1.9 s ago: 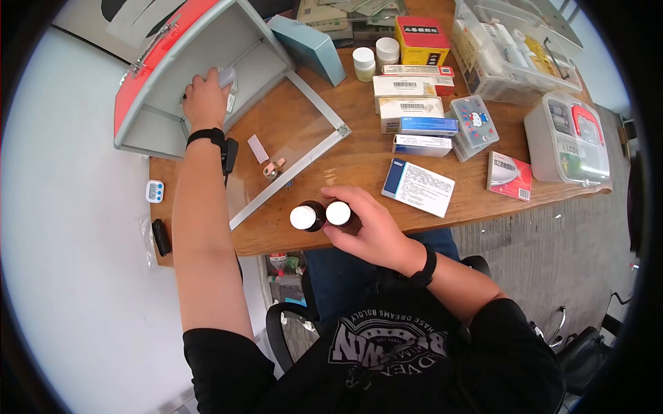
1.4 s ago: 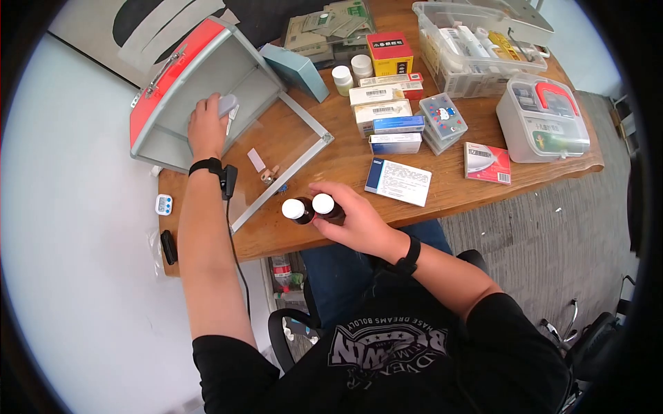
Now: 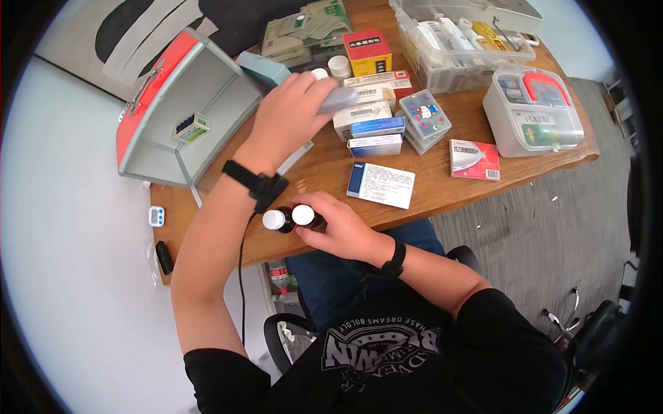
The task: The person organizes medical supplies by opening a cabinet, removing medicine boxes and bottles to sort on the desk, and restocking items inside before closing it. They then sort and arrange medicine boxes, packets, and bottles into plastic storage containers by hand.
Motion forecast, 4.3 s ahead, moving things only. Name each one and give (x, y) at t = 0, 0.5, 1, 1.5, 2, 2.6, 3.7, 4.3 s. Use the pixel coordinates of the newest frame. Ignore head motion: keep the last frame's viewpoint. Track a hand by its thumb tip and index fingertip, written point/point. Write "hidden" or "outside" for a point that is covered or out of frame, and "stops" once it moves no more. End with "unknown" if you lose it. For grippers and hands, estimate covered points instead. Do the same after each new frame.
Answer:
grey and white oblong device: (338, 99) (363, 109) stops
open green box of blue-capped vials: (192, 128) (192, 128) (194, 128) (196, 141) (221, 250) (248, 246) (276, 215) (299, 200)
brown bottle with blue label: (308, 217) (309, 218) (309, 218) (309, 217) (304, 212) (310, 194) (338, 184) (365, 179)
left hand: (326, 118)/(337, 85) (268, 104)/(262, 81) (190, 138)/(185, 131) (188, 146)/(184, 147) (215, 263)/(204, 265) (250, 240)/(236, 232) (317, 221)/(280, 204) (327, 212)/(299, 189)
right hand: (301, 231)/(293, 202) (301, 230)/(294, 201) (301, 232)/(292, 203) (301, 231)/(293, 202) (296, 226)/(293, 187) (301, 208)/(304, 163) (338, 216)/(346, 169) (355, 202)/(367, 154)

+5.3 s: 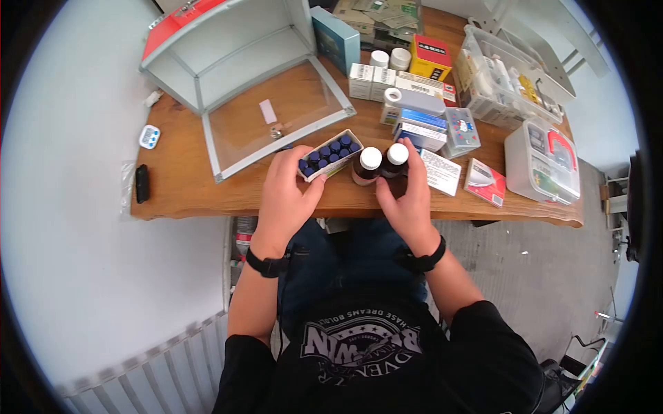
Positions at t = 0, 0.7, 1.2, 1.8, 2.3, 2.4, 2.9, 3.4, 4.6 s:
grey and white oblong device: (415, 100) (415, 100) (415, 100) (415, 100) (415, 100) (415, 100) (414, 100) (425, 48) (431, 50)
open green box of blue-capped vials: (329, 155) (205, 62) (208, 68) (211, 74) (198, 79) stops
left hand: (316, 175)/(307, 148) (213, 65)/(191, 64) (209, 82)/(210, 68) (210, 80)/(212, 65) (229, 106)/(231, 93) (212, 128)/(212, 117) (187, 142)/(191, 137) (191, 142)/(195, 139) (192, 144)/(195, 142)
right hand: (382, 179)/(406, 140) (383, 181)/(405, 139) (384, 182)/(401, 139) (383, 183)/(399, 142) (414, 179)/(431, 138) (428, 147)/(438, 116) (423, 115)/(419, 96) (423, 57)/(429, 43) (437, 94)/(421, 62)

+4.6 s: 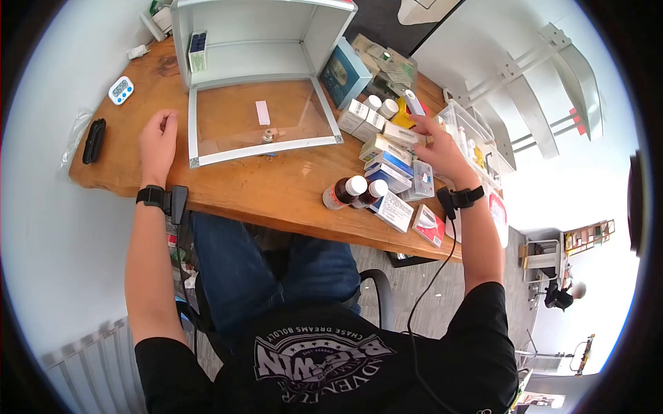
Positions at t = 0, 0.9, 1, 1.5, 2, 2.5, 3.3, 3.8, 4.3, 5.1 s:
brown bottle with red label: (344, 193) (344, 193) (344, 193) (344, 193) (344, 193) (315, 248) (309, 149) (305, 171) (296, 173) (296, 173)
brown bottle with blue label: (371, 194) (371, 194) (371, 194) (371, 194) (371, 194) (321, 263) (314, 163) (321, 168) stops
green and white medicine box: (402, 135) (227, 52) (219, 50) stops
green and white medicine box: (381, 148) (381, 148) (381, 148) (381, 148) (381, 148) (381, 148) (381, 148) (381, 148) (377, 151) (381, 118)
left hand: (172, 116)/(174, 115) (185, 113)/(184, 118) (185, 112)/(184, 117) (186, 112)/(184, 116) (155, 140)/(160, 139) (283, 221)/(315, 229) (310, 161)/(315, 154) (322, 182)/(333, 150) (171, 126)/(156, 108) (178, 124)/(177, 110)
right hand: (418, 147)/(413, 119) (226, 42)/(242, 35) (212, 48)/(224, 50) (215, 43)/(231, 39) (409, 196)/(406, 202) (320, 268)/(339, 239) (312, 181)/(328, 160) (372, 178)/(385, 143) (381, 167)/(385, 142) (388, 128)/(390, 102)

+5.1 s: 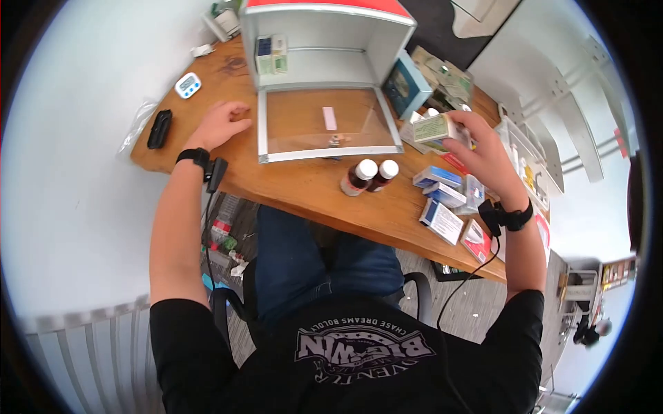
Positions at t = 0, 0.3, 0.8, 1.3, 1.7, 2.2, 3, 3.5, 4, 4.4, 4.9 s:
green and white medicine box: (439, 132) (382, 96) (341, 62) (309, 54) (297, 52) stops
bright blue medicine box: (437, 177) (437, 177) (437, 177) (437, 177) (437, 177) (437, 177) (441, 161) stops
small white and navy medicine box: (445, 195) (445, 195) (445, 195) (445, 195) (445, 195) (445, 195) (441, 176) stops
left hand: (247, 122)/(245, 109) (247, 115)/(244, 110) (240, 108)/(236, 110) (240, 107)/(236, 110) (239, 106)/(236, 110) (236, 105)/(230, 107) stops
right hand: (445, 143)/(447, 118) (386, 81)/(389, 72) (336, 55)/(346, 41) (297, 53)/(309, 43) (295, 49)/(302, 39) (424, 105)/(415, 93) (450, 183)/(453, 159) (464, 201)/(483, 174) (464, 200)/(479, 181) (424, 109)/(437, 82) (393, 140)/(398, 117)

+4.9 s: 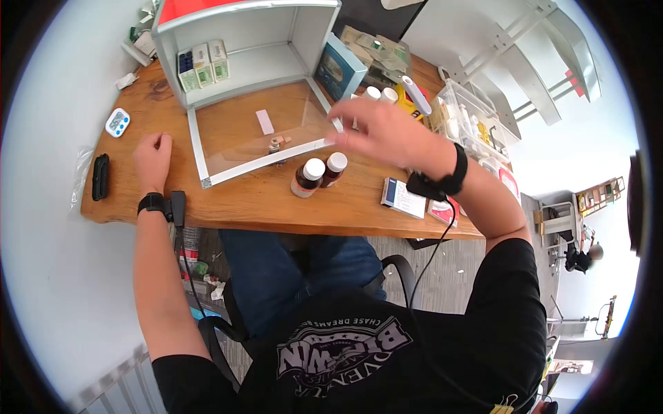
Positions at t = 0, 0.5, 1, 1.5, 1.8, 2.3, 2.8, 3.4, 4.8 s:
yellow and red box: (410, 102) (410, 102) (410, 102) (410, 102) (410, 97) (417, 69) (256, 50) (238, 46) (242, 48)
large teal box: (341, 68) (341, 68) (341, 68) (341, 68) (341, 68) (341, 68) (341, 68) hidden (310, 66)
right hand: (336, 133)/(337, 107) (333, 183)/(335, 157) (418, 105)/(422, 92) (418, 120)/(416, 106) (400, 101)/(413, 85) (422, 75)/(434, 50) (249, 49)/(262, 26) (238, 39)/(257, 20) (331, 50)/(328, 32)

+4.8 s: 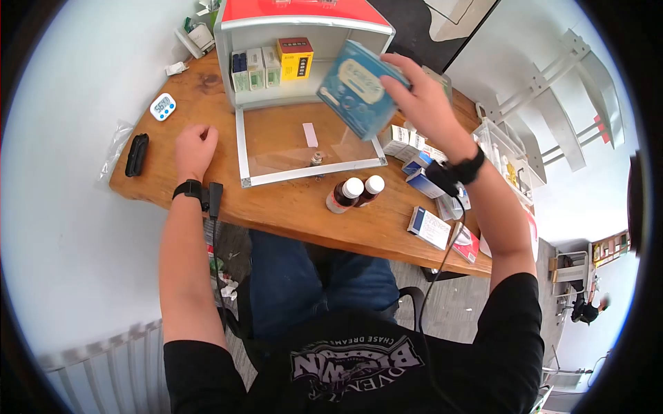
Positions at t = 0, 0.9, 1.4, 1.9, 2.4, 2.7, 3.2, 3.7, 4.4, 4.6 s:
large teal box: (363, 89) (341, 62) (340, 61) (347, 63) stops
right hand: (385, 78)/(384, 60) (345, 52)/(351, 42) (352, 63)/(340, 45) (444, 170)/(450, 147) (413, 214)/(413, 178) (373, 201)/(372, 169) (364, 195)/(359, 163) (433, 141)/(435, 118) (440, 182)/(447, 149) (433, 187)/(433, 157)

